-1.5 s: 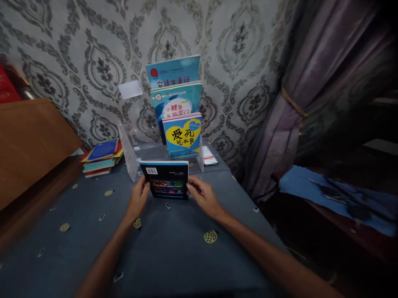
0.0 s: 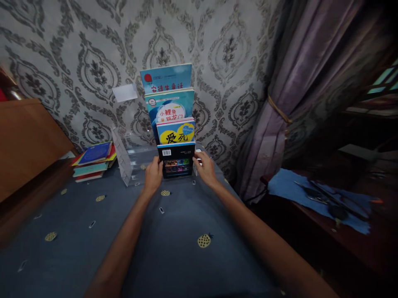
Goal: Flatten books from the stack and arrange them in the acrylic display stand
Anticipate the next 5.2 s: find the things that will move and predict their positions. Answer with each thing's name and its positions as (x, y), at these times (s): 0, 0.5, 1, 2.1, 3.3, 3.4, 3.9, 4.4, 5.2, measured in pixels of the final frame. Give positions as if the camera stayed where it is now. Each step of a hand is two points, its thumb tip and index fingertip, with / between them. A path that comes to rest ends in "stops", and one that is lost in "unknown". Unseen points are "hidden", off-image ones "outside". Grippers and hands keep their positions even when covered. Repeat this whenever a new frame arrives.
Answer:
left hand: (161, 162)/(163, 161) (163, 159)/(164, 161) (166, 162)/(164, 161) (164, 158)/(164, 162) (164, 160)/(163, 159) (165, 160)/(162, 157) (167, 161)/(164, 154) (168, 165)/(165, 159) (102, 161)/(96, 156)
right hand: (193, 158)/(189, 154) (194, 153)/(191, 150) (195, 153)/(194, 150) (193, 152)/(193, 154) (193, 153)/(194, 150) (193, 152)/(194, 149) (197, 147)/(195, 148) (202, 142)/(199, 143) (161, 217)/(162, 221)

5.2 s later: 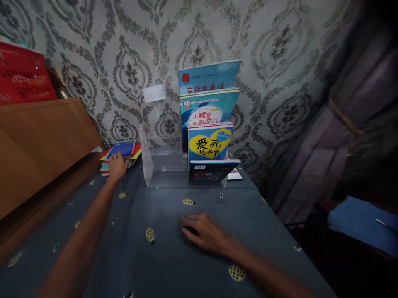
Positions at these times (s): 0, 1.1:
small dark blue book: (121, 150) (115, 200)
left hand: (127, 159)/(122, 154) (136, 184)/(135, 187)

